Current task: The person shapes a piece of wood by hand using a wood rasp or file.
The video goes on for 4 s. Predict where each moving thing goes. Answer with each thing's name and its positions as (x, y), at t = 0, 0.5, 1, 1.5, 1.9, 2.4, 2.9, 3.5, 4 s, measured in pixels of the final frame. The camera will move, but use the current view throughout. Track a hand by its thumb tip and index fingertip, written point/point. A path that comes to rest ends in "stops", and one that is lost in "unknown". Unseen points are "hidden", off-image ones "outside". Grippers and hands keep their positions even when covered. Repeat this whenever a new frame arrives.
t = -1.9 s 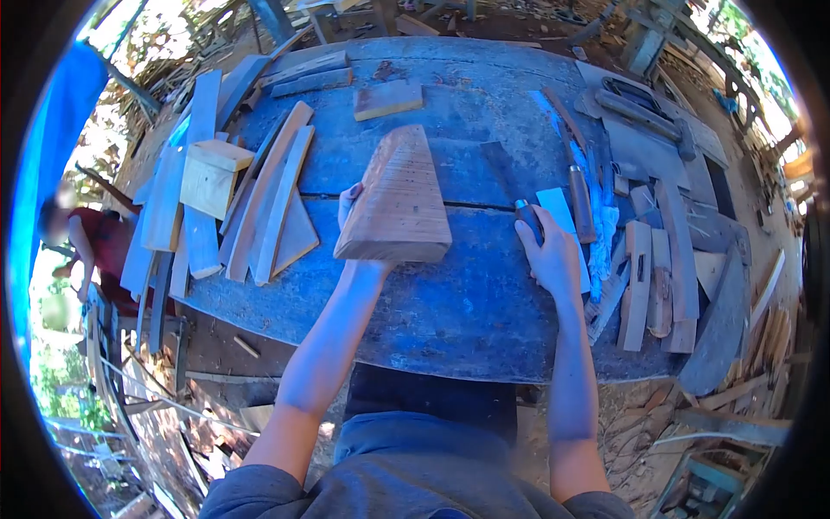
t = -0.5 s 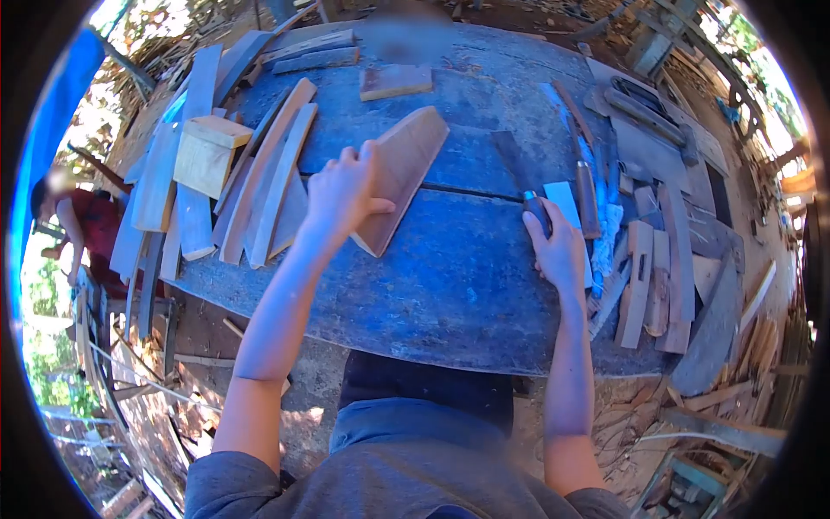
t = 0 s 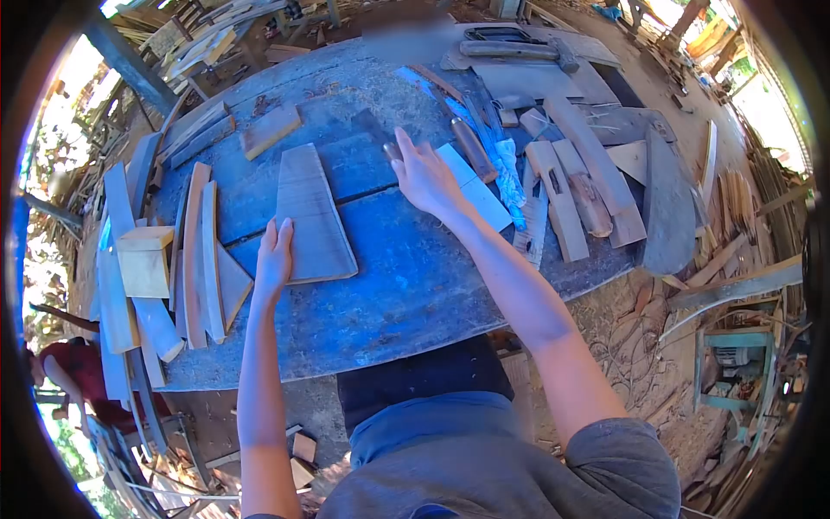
tapered wooden block: (311, 221) (324, 202) (303, 226) (310, 235) (299, 229) (286, 225) (268, 237) (266, 246) (263, 255)
metal file with blue handle: (499, 169) (494, 140) (492, 143) (320, 234) (320, 221) (313, 213) (319, 194) (293, 228) (297, 214)
left hand: (284, 219)/(282, 214) (308, 203)/(286, 188) (281, 235)/(240, 218) (290, 258)/(257, 254) (268, 247)/(270, 236) (257, 237)/(255, 230) (225, 244)/(238, 233) (225, 251)/(226, 245) (223, 266)/(225, 260)
right hand: (397, 161)/(404, 140) (506, 191)/(512, 175) (507, 197)/(511, 164) (369, 289)/(351, 254) (362, 266)/(348, 233) (351, 251)/(343, 225) (353, 227)/(343, 199) (356, 273)/(328, 234) (349, 257)/(323, 222)

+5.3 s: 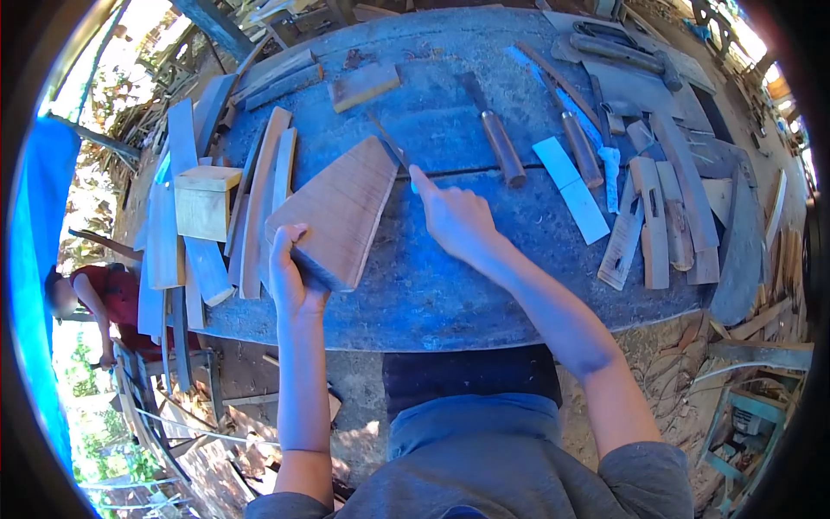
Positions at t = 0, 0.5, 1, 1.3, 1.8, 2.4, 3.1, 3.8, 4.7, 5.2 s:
tapered wooden block: (340, 215) (334, 216) (336, 220) (331, 217) (335, 220) (341, 222) (348, 219) (348, 221) (360, 214) (354, 215)
metal file with blue handle: (397, 154) (376, 195) (360, 203) (368, 190) (346, 214) (373, 145) (369, 159) (365, 180) (395, 138) (383, 143)
left hand: (294, 224)/(297, 215) (288, 227)/(292, 218) (293, 233)/(297, 223) (288, 231)/(293, 221) (294, 236)/(299, 222) (302, 241)/(307, 226) (315, 246)/(319, 227) (318, 249)/(321, 233) (333, 245)/(335, 229) (201, 291)/(157, 274)
right hand: (436, 210)/(419, 171) (434, 248)/(414, 207) (424, 256)/(402, 216) (427, 241)/(405, 203) (418, 267)/(390, 226) (415, 202)/(392, 165) (414, 215)/(389, 177) (420, 233)/(396, 194) (430, 183)/(413, 148) (431, 188)/(413, 156)

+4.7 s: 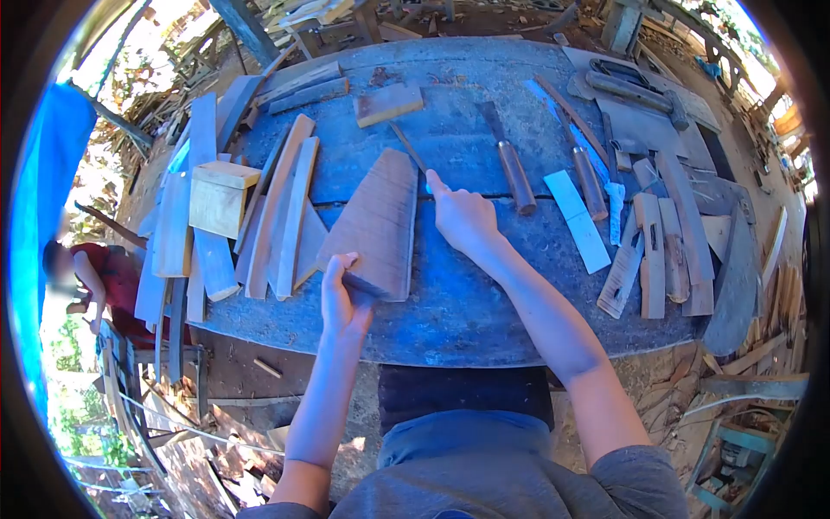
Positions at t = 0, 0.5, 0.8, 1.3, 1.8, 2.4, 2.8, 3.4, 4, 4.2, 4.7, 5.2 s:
metal file with blue handle: (416, 158) (405, 161) (407, 164) (406, 164) (409, 165) (409, 167) (410, 166) (408, 168) (406, 170) (407, 172) (400, 171) (398, 170)
left hand: (349, 254)/(350, 240) (221, 278)/(177, 255) (205, 258)/(159, 232) (219, 273)/(174, 248) (245, 246)/(199, 215) (297, 214)/(249, 166) (379, 203)/(341, 141) (381, 239)/(343, 185) (377, 244)/(331, 188) (358, 261)/(307, 215) (331, 238)/(277, 208) (293, 288)/(241, 258)
right hand: (445, 204)/(432, 170) (446, 209)/(433, 177) (447, 212)/(435, 177) (449, 215)/(435, 178) (448, 213)/(436, 177) (447, 213)/(438, 179) (445, 215)/(436, 181) (444, 215)/(434, 182) (443, 219)/(431, 187) stops

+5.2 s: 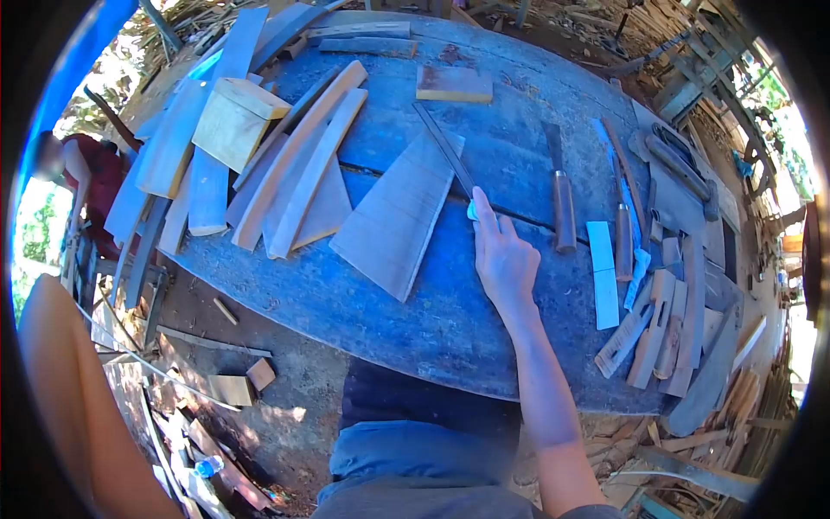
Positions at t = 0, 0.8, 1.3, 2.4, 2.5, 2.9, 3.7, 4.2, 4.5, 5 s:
tapered wooden block: (399, 218) (399, 218) (399, 218) (399, 218) (399, 218) (416, 183) stops
metal file with blue handle: (455, 161) (460, 164) (459, 162) (414, 199) (414, 195) (419, 193) (430, 163) (427, 181) (447, 123) (432, 164)
left hand: (306, 261)/(250, 204) (404, 270)/(372, 196) (425, 261)/(396, 177) (424, 269)/(347, 211) (427, 265)/(353, 208) (407, 184)/(369, 159) (390, 183)/(381, 160) stops
right hand: (480, 225)/(480, 189) (482, 228)/(484, 192) (486, 227)/(487, 192) (454, 267)/(444, 219) (456, 265)/(446, 220) (458, 257)/(449, 214) (467, 219)/(456, 179) (469, 240)/(455, 197) (476, 194)/(465, 151) (468, 224)/(456, 180)

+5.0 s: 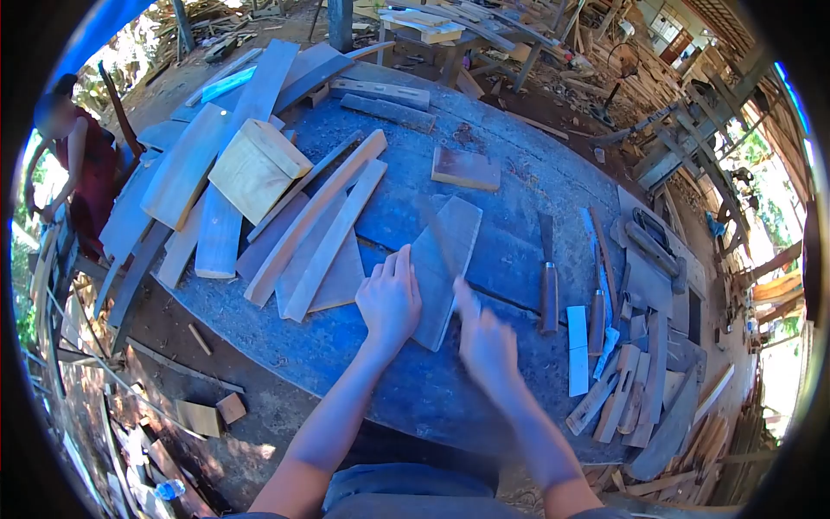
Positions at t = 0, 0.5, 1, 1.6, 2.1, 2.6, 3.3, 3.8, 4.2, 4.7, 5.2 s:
tapered wooden block: (437, 270) (436, 268) (437, 269) (441, 272) (440, 276) (441, 279) (441, 280) (439, 277) (442, 280) stops
metal file with blue handle: (446, 253) (438, 268) (447, 252) (475, 198) (469, 203) (462, 211) (465, 227) (473, 197) (473, 199) stops
right hand: (471, 310)/(466, 271) (470, 324)/(460, 286) (477, 306)/(472, 269) (484, 265)/(483, 230) (481, 267)/(477, 235) (479, 273)/(473, 241) (482, 285)/(474, 253) (485, 261)/(483, 228) (487, 264)/(484, 232) (487, 260)/(483, 230) (488, 267)/(483, 234)

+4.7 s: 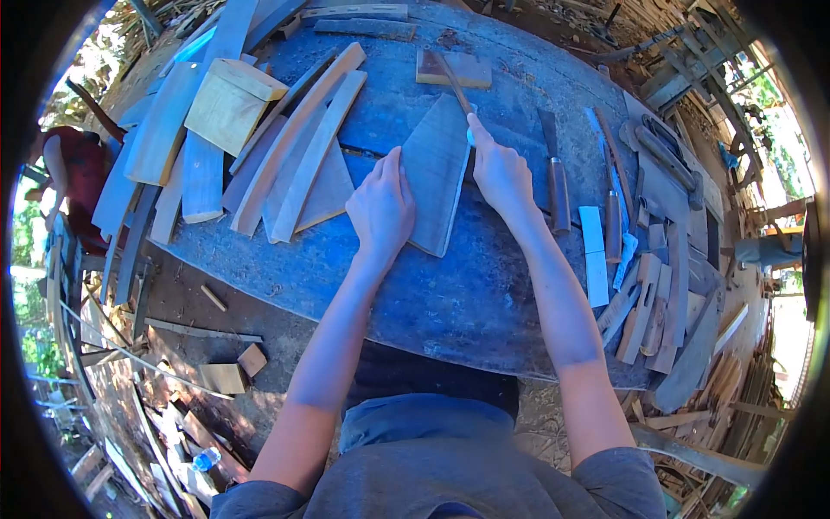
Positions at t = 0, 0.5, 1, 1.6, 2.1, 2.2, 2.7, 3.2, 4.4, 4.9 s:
metal file with blue handle: (459, 95) (465, 95) (458, 105) (432, 140) (428, 147) (451, 107) (468, 97) (472, 92) (463, 124) (442, 144)
right hand: (484, 154)/(476, 123) (486, 161)/(477, 127) (481, 168)/(472, 133) (477, 197)/(461, 165) (466, 209)/(450, 170) (472, 165)/(462, 128) (492, 158)/(481, 131) (492, 149)/(485, 121) (486, 186)/(480, 153) (477, 206)/(465, 170)

